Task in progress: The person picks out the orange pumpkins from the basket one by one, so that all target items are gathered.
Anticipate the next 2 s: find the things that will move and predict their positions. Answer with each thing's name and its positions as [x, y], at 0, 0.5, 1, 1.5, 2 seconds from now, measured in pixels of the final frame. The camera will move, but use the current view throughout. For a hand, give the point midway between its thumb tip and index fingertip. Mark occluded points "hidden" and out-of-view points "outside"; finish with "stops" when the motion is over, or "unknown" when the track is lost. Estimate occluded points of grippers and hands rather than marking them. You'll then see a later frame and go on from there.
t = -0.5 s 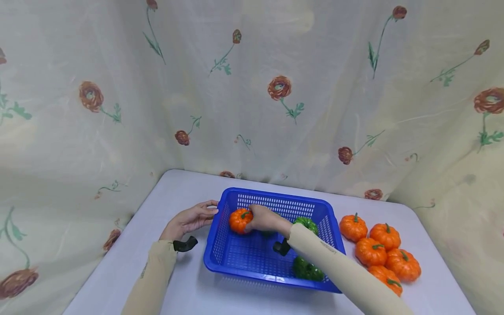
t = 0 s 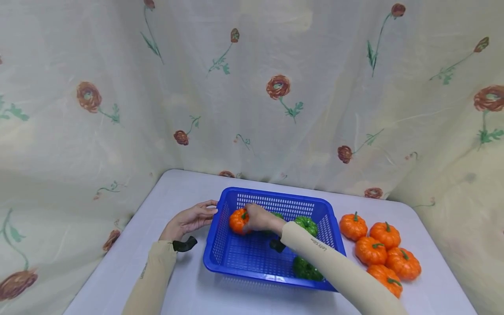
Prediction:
orange toy pumpkin: [239, 221] [241, 224] [285, 233] [367, 249] hidden
right hand: [250, 217] [252, 218] [292, 226] [371, 243] unknown

